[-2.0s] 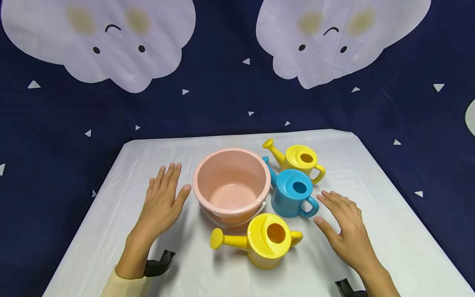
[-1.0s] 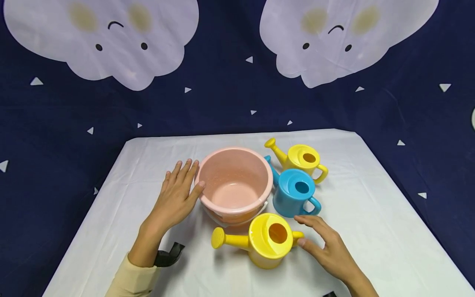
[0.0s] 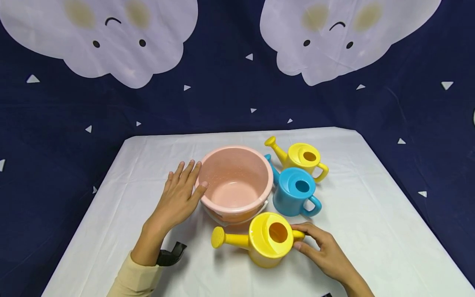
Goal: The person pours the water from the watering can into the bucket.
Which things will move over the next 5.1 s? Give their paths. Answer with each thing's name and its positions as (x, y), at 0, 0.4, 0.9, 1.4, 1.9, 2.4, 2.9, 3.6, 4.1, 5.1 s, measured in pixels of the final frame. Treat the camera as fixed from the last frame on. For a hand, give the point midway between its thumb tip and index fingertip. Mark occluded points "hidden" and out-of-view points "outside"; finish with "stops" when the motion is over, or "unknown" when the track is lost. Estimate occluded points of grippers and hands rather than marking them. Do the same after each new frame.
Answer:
yellow watering can: (269, 241) (269, 241) (269, 241) (269, 241) (268, 242) (268, 242) (278, 243) (307, 235) (325, 203) (312, 163)
right hand: (292, 235) (293, 235) (292, 235) (293, 236) (292, 238) (292, 238) (305, 237) (339, 225) (364, 198) (345, 154)

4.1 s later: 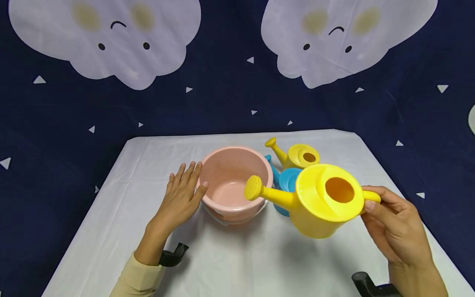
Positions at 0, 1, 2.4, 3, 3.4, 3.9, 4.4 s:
yellow watering can: (324, 201) (312, 162) (302, 151) (301, 150) (302, 149) stops
right hand: (362, 197) (343, 154) (326, 136) (323, 133) (321, 131) (319, 128) (317, 127)

